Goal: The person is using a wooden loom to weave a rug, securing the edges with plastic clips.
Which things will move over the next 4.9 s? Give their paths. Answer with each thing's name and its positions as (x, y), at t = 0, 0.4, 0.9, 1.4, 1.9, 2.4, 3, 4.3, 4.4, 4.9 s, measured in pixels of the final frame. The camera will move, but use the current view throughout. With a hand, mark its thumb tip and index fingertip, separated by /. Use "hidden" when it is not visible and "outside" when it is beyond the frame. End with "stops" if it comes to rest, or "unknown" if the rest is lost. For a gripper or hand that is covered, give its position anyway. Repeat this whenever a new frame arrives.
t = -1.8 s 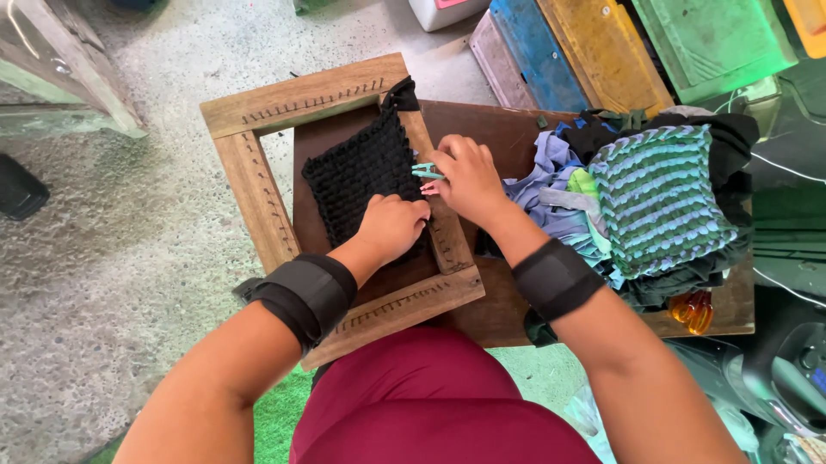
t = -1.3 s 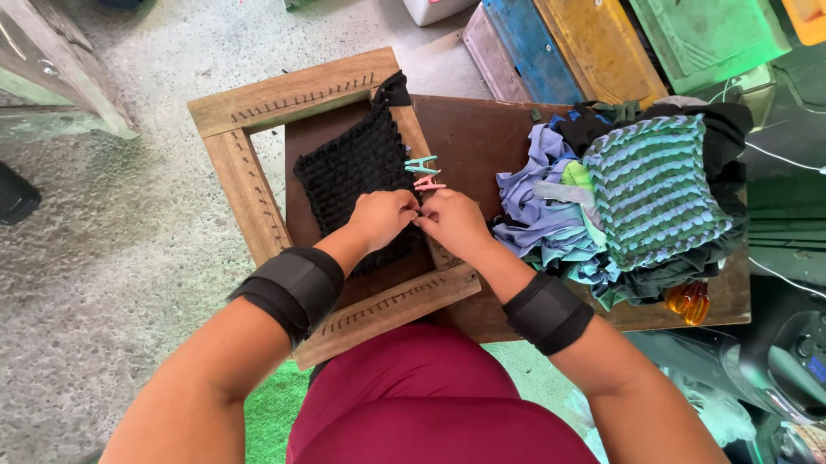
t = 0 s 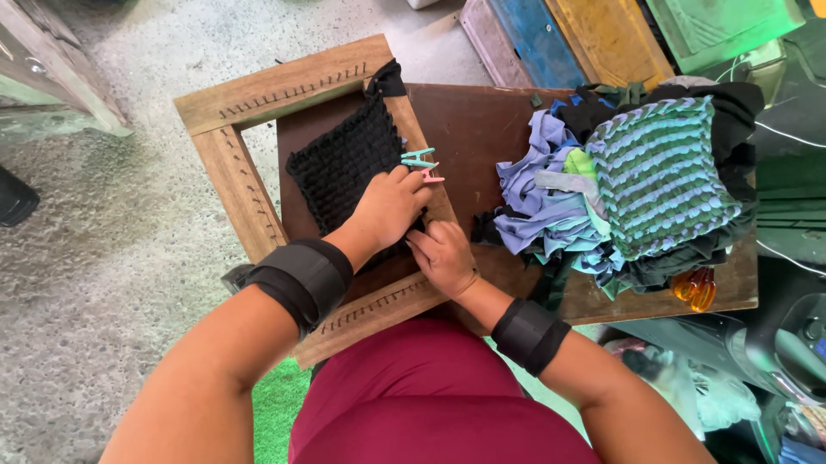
left hand: (418, 211)/(422, 200) (433, 208)/(427, 209) (428, 207)/(433, 205) (417, 216)/(416, 209) (410, 221)/(413, 210) (413, 223)/(414, 216) (410, 223)/(412, 216) (409, 218)/(411, 214) (410, 218)/(411, 213) (410, 227)/(414, 219)
right hand: (411, 243)/(407, 235) (409, 242)/(407, 231) (413, 238)/(410, 230) (417, 240)/(416, 232) (423, 222)/(426, 217) stops

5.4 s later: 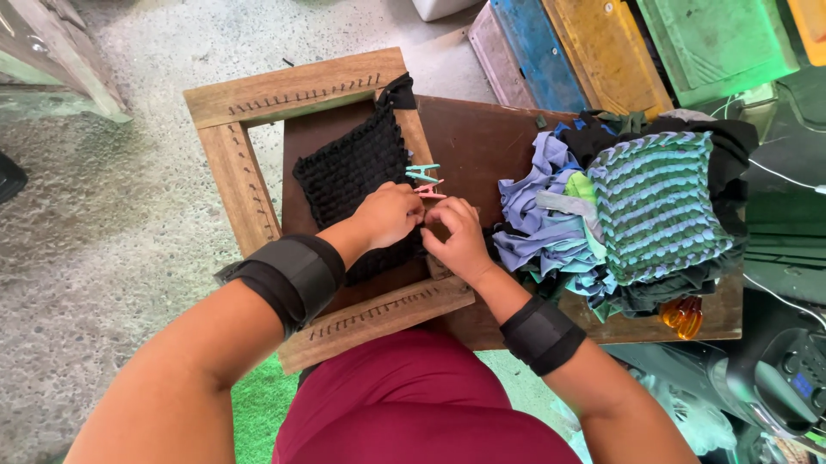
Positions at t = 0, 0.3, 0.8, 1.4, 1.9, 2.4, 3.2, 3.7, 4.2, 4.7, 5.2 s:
left hand: (419, 218)/(420, 216) (418, 214)/(417, 216) (417, 217)/(416, 217) (417, 227)/(422, 217) (412, 216)/(424, 211) (415, 225)/(416, 221) (414, 227)/(416, 215) (429, 211)/(436, 206) stops
right hand: (425, 230)/(431, 222) (423, 228)/(429, 225) (424, 231)/(428, 225) (427, 226)/(429, 224) (421, 230)/(426, 212) (418, 231)/(420, 219) (413, 225)/(416, 222) (416, 246)/(410, 237) (416, 247)/(408, 232) stops

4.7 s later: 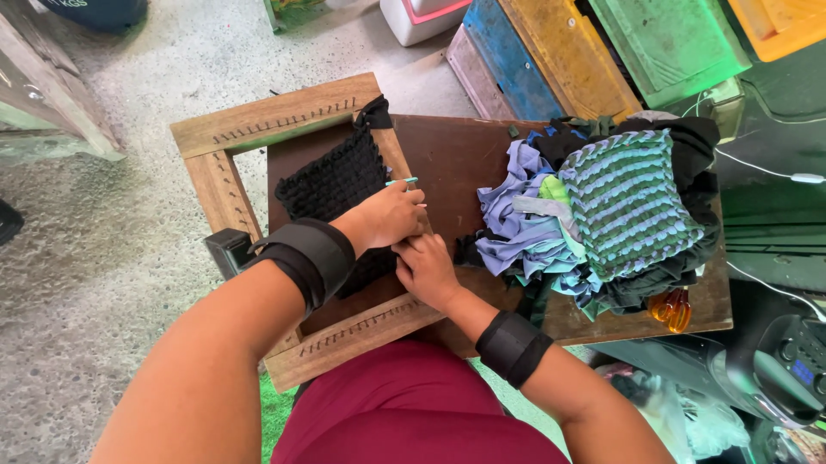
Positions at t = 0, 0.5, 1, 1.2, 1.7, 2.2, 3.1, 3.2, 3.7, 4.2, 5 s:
left hand: (407, 227)/(414, 222) (403, 233)/(415, 223) (409, 230)/(415, 225) (406, 224)/(412, 215) (399, 230)/(396, 218) (390, 242)/(397, 230) (394, 234)/(396, 225) (394, 234)/(396, 226) (394, 232)/(394, 220) (395, 227)/(391, 225) (394, 227)/(393, 228)
right hand: (399, 262)/(393, 249) (397, 259)/(392, 245) (398, 261)/(392, 247) (400, 260)/(395, 248) (396, 257)/(399, 250) (398, 246)/(400, 240) (402, 233)/(406, 227) (403, 233)/(406, 230) (403, 233)/(407, 228) (400, 233)/(404, 231) (398, 238)/(395, 229)

